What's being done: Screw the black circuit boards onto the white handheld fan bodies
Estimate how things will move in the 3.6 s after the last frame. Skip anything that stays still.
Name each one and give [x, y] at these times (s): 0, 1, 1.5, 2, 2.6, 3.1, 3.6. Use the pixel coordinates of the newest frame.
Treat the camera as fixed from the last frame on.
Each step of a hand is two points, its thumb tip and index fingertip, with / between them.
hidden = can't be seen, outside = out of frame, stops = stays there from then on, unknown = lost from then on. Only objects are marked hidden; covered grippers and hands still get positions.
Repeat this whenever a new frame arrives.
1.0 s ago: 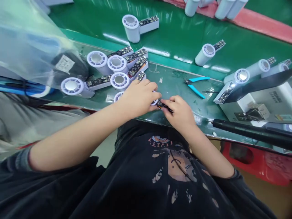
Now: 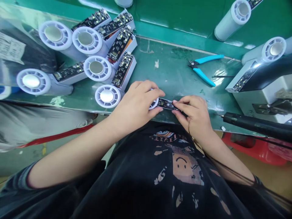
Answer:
white handheld fan with black circuit board: [161, 102] [161, 103] [158, 101] [162, 105] [160, 104] [160, 103] [167, 103]
black electric screwdriver: [259, 126] [259, 126] [259, 126] [259, 126] [284, 147] [258, 138] hidden
left hand: [160, 106]/[164, 96] [165, 105]/[166, 98] [171, 123]/[174, 111] [174, 115]/[178, 106] [170, 119]/[178, 108] [172, 117]/[178, 108] [176, 110]/[185, 104]
right hand: [174, 109]/[172, 104] [181, 110]/[180, 106] [180, 111]/[181, 106] unknown

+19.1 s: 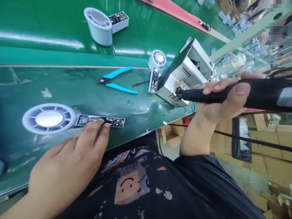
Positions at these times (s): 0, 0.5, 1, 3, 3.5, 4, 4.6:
white handheld fan with black circuit board: [75, 120] [75, 120] [99, 112] [98, 76] [66, 17] stops
white handheld fan with black circuit board: outside outside outside hidden outside [82, 116] [79, 121]
black electric screwdriver: [240, 94] [232, 66] [112, 88] hidden hidden hidden [193, 117]
left hand: [94, 148]/[106, 125] [93, 142]/[105, 124] [102, 132]/[105, 122] [62, 71]/[69, 71] outside [93, 122]/[94, 111] [109, 118]/[108, 110]
right hand: [239, 83]/[243, 76] [218, 61]/[221, 64] unknown

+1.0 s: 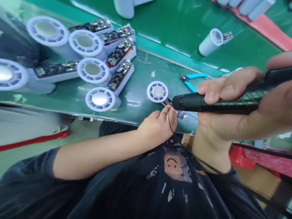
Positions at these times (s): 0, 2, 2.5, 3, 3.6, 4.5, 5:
white handheld fan with black circuit board: [165, 100] [177, 74] [181, 31] stops
white handheld fan with black circuit board: [111, 90] hidden [120, 87] [165, 100] [164, 102] [163, 102] [161, 102]
black electric screwdriver: [235, 97] hidden hidden hidden [263, 153] [252, 147] [249, 111]
left hand: [172, 117]/[175, 111] [174, 67]/[174, 68] [130, 80]/[109, 75] [165, 106]/[168, 99] [176, 109]/[175, 102] [175, 107]/[170, 104] [174, 109]/[171, 103]

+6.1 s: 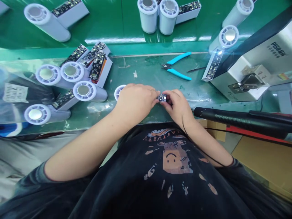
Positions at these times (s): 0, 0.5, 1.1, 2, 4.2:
white handheld fan with black circuit board: [140, 96] [139, 97] [151, 98] [155, 96] [155, 96]
black electric screwdriver: [244, 119] [244, 119] [252, 115] outside hidden
left hand: [156, 99]/[155, 97] [158, 99]/[160, 94] [172, 101]/[169, 99] [177, 97]/[172, 93] [176, 98]/[173, 98]
right hand: [161, 101]/[160, 94] [164, 102]/[160, 93] [271, 129]/[268, 93] unknown

